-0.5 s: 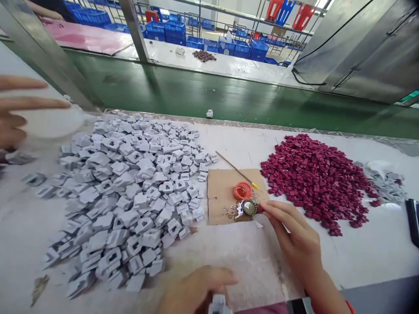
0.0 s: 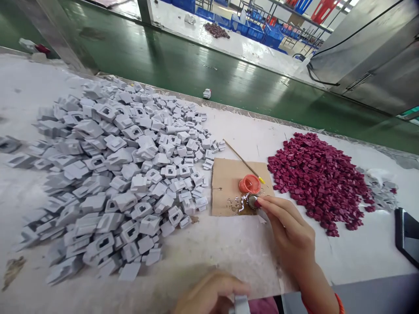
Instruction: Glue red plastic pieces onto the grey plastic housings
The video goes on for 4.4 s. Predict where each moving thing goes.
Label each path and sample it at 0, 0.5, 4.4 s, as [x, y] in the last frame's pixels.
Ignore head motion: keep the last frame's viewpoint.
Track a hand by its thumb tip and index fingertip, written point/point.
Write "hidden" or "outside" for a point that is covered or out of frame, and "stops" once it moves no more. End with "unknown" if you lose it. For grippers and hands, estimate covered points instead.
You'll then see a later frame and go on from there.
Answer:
grey plastic housing: hidden [231, 275] [159, 79]
red plastic piece: [257, 203] [270, 220] [165, 83]
right hand: [269, 210]/[257, 201] [274, 230]/[272, 222] [266, 207]/[261, 200]

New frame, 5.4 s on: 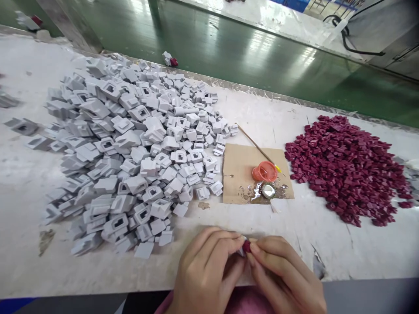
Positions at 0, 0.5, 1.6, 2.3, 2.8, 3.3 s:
grey plastic housing: [241, 247] hidden [256, 58] stops
red plastic piece: [247, 247] hidden [263, 62] stops
grey plastic housing: hidden hidden hidden hidden [248, 262] [242, 250]
red plastic piece: hidden hidden hidden [283, 194] [275, 191] [266, 247]
right hand: [257, 255]/[252, 257] [337, 218]/[343, 206] unknown

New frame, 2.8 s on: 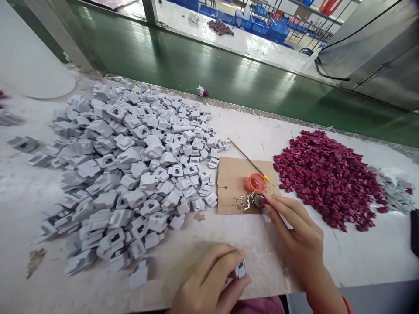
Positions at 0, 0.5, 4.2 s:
grey plastic housing: [240, 270] [235, 259] [195, 90]
red plastic piece: [264, 201] [257, 255] [201, 90]
left hand: [243, 275]/[242, 259] [237, 263]/[238, 256] [245, 282]/[251, 257]
right hand: [270, 208]/[265, 199] [268, 259]/[266, 250] [276, 210]/[268, 202]

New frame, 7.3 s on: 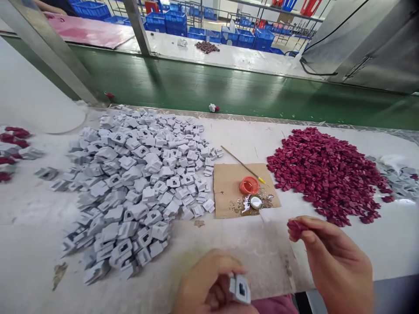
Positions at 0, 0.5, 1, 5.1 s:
red plastic piece: [296, 228] [263, 202] [258, 201] hidden
right hand: [298, 230]/[299, 222] [275, 208]/[262, 201] [272, 210]/[256, 201] [271, 222]/[266, 213]

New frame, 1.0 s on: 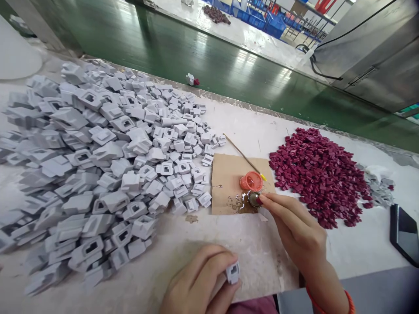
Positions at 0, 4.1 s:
right hand: [273, 210]/[260, 200] [273, 223]/[272, 215]

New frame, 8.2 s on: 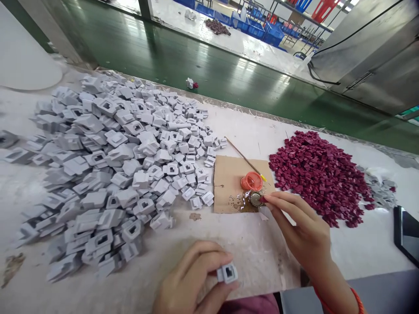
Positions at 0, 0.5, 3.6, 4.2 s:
grey plastic housing: hidden [222, 258] [209, 85] [209, 85]
red plastic piece: [264, 200] [229, 255] [214, 87] [214, 87]
right hand: [273, 206]/[265, 198] [241, 261]/[237, 257] [273, 206]/[267, 200] [272, 207]/[264, 201]

